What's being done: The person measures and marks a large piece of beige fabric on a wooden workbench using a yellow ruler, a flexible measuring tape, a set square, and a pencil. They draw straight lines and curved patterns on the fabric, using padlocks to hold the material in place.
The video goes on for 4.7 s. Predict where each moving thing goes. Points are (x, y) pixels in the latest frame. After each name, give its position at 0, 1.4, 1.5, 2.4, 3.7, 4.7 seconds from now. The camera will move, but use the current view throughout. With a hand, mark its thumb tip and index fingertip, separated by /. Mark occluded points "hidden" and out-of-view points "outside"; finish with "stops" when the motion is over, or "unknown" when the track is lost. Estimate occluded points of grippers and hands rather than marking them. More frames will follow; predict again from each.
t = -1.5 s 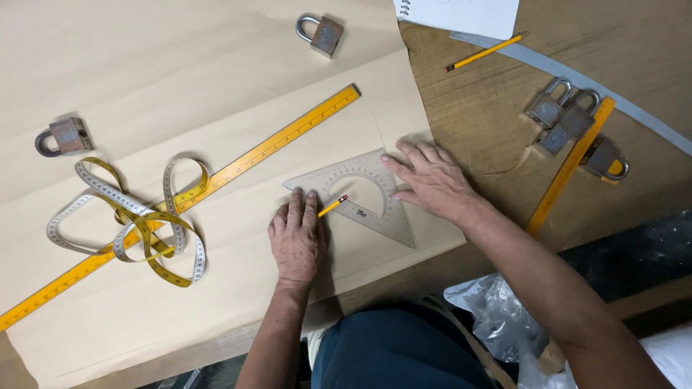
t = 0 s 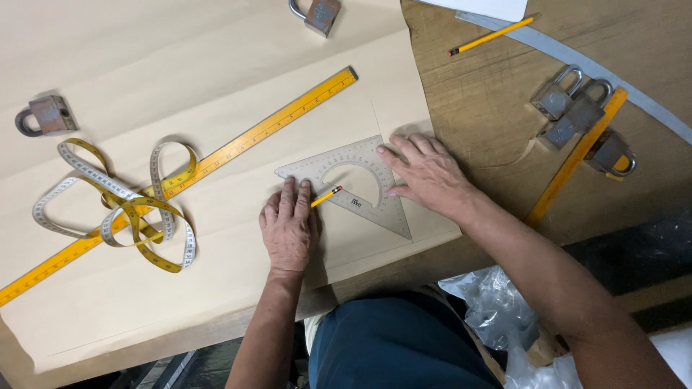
yellow pencil with red eraser: (323, 199) (333, 146) (308, 174) (318, 252) (281, 221) (303, 268)
clear set square with protractor: (359, 184) (366, 185) (362, 183) (298, 235) (256, 249) (256, 249)
yellow and white measuring tape: (124, 205) (124, 205) (124, 205) (88, 235) (161, 223) (196, 232)
left hand: (308, 204)/(306, 181) (334, 152)/(330, 159) (316, 169)/(312, 171) (139, 281)/(137, 260) (147, 268)/(146, 244) (199, 311)/(199, 298)
right hand: (391, 192)/(379, 150) (391, 194)/(383, 153) (391, 194)/(384, 152) (329, 260)/(329, 227) (275, 238)/(274, 247) (296, 278)/(295, 266)

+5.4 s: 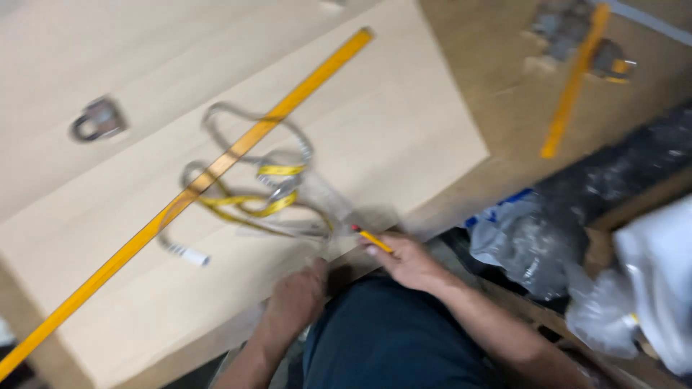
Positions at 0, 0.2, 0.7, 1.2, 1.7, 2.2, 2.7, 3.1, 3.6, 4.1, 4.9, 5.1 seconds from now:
yellow pencil with red eraser: (374, 241) (422, 213) (463, 182) (488, 192) (526, 174) (488, 164) (478, 151) (466, 146) (491, 216) (473, 168) (581, 86) (583, 96)
yellow and white measuring tape: (254, 194) (291, 192) (312, 187) (322, 178) (321, 181) (318, 182) (310, 186) (307, 188) (301, 190) (246, 190) stops
short orange ruler: (575, 81) (575, 81) (575, 81) (575, 81) (575, 81) (575, 81) (575, 81) (575, 81) (575, 81) (575, 81) (579, 80) (574, 95)
left hand: (319, 285)/(320, 267) (411, 266)/(415, 244) (418, 155)/(417, 147) (456, 186)/(437, 155) (460, 188)/(439, 156) (461, 187)/(440, 155) (460, 187)/(440, 154) (459, 188)/(440, 155) (415, 194)/(407, 175) (236, 208)/(220, 191) (369, 212)/(360, 191) (367, 221)/(359, 196)
right hand: (370, 248)/(362, 246) (415, 229)/(403, 246) (451, 197)/(444, 203) (481, 198)/(471, 211) (507, 162)/(488, 156) (466, 155)/(456, 147) (455, 146)/(446, 141) (451, 143)/(448, 138) (478, 202)/(469, 186) (470, 170)/(473, 174) (566, 108)/(587, 107) (560, 125)/(581, 124)

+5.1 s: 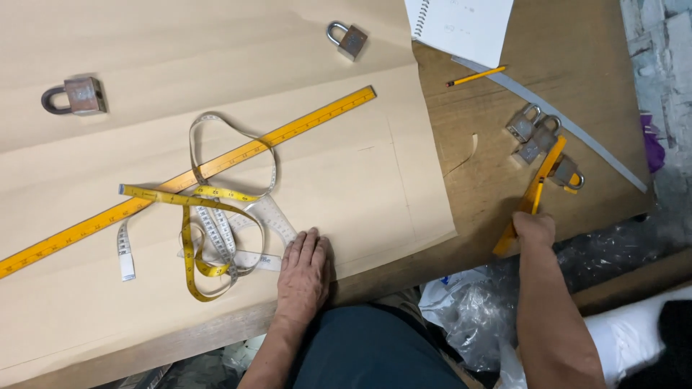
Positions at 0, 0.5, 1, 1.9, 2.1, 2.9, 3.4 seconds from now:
yellow pencil with red eraser: (537, 198) (463, 226) (358, 233) (404, 263) (388, 247) (376, 227) (379, 221)
short orange ruler: (531, 196) (450, 209) (389, 180) (408, 181) stops
left hand: (325, 265)/(323, 239) (318, 270)/(318, 248) (369, 232)/(366, 223) (411, 266)/(406, 253) (393, 255)/(385, 239) (379, 232)/(374, 215) (382, 226)/(377, 209)
right hand: (515, 217)/(532, 221) (438, 241)/(447, 242) (370, 244)/(365, 244) (419, 211)/(390, 160) stops

